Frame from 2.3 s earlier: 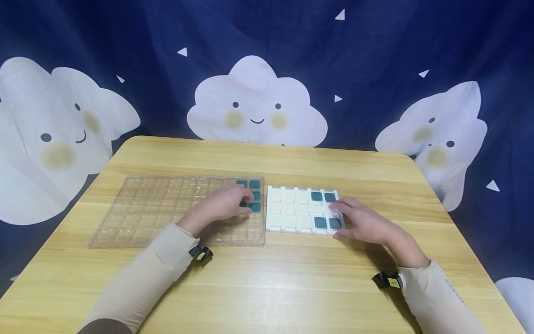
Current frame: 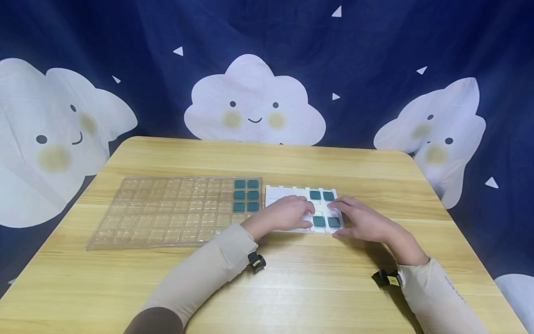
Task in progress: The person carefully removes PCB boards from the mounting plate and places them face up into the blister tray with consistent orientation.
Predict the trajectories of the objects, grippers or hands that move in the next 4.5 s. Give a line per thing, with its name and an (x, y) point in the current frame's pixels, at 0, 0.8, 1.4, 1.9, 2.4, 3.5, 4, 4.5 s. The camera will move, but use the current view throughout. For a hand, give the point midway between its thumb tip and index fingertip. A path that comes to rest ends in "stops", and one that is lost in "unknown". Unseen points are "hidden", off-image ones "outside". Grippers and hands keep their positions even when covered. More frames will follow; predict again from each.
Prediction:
small green square PCB: (319, 221) (319, 221) (321, 221) (316, 217) (303, 215) (282, 213) (274, 212) (267, 211)
left hand: (312, 221) (320, 225) (320, 223) (316, 220) (304, 218) (282, 216) (275, 216) (269, 214)

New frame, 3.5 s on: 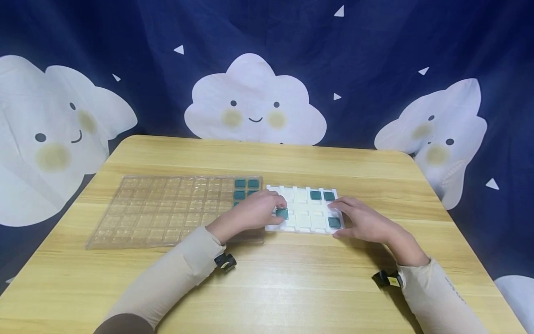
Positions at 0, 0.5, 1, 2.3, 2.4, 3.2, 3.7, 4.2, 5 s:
small green square PCB: (282, 213) (274, 212) (268, 211) (252, 215) (252, 216) stops
left hand: (282, 216) (276, 216) (269, 214) (254, 218) (254, 218) (254, 220) (254, 221) (258, 213) (287, 203)

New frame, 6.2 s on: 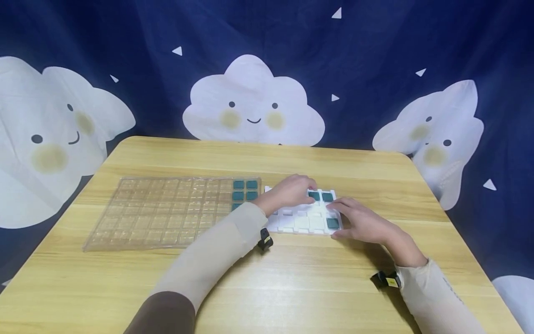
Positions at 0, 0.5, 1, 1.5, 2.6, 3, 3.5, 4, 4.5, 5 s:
small green square PCB: (314, 196) (315, 196) (315, 196) (315, 195) (304, 192) (295, 192) (283, 192) (271, 194) (258, 197) (248, 201)
left hand: (314, 197) (316, 199) (316, 198) (317, 196) (306, 193) (298, 194) (287, 195) (274, 199) (265, 201) (253, 203)

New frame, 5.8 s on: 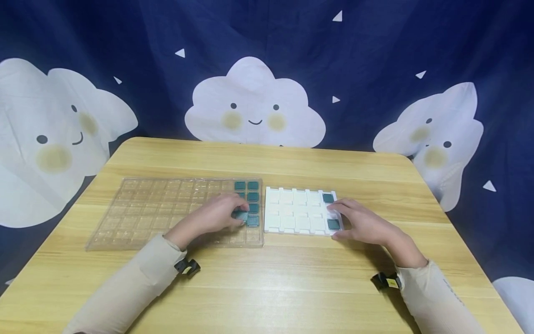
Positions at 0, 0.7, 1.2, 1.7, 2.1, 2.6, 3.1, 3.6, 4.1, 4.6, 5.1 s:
left hand: (245, 218) (242, 223) (242, 224) (241, 226) (241, 223) (257, 210) (275, 201) (294, 196) (309, 192) (321, 193) (327, 197)

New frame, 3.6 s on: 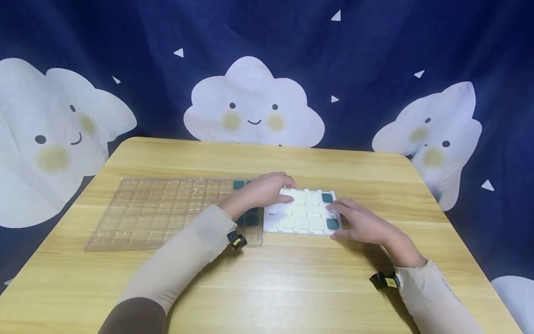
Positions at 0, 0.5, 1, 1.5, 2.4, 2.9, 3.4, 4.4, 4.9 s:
small green square PCB: (327, 198) (327, 198) (327, 198) (327, 198) (328, 196) (319, 191) (304, 188) (281, 191) (272, 194)
left hand: (293, 196) (308, 192) (320, 192) (326, 196) (329, 198) (321, 192) (307, 190) (284, 195) (275, 196)

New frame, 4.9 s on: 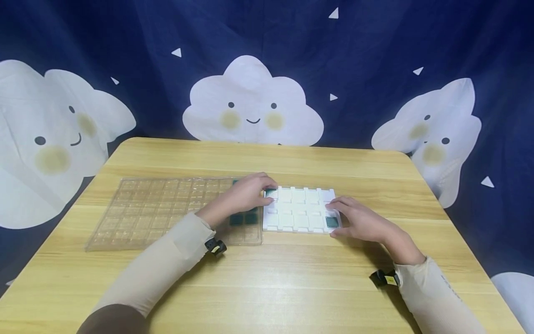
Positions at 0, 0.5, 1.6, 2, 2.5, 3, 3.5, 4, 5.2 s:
small green square PCB: (271, 193) (262, 199) (251, 232) (250, 235) (251, 234) (252, 235) (251, 235) (251, 235) hidden
left hand: (274, 195) (264, 202) (254, 235) (253, 238) (253, 237) (252, 241) (256, 234) (279, 220) (322, 217)

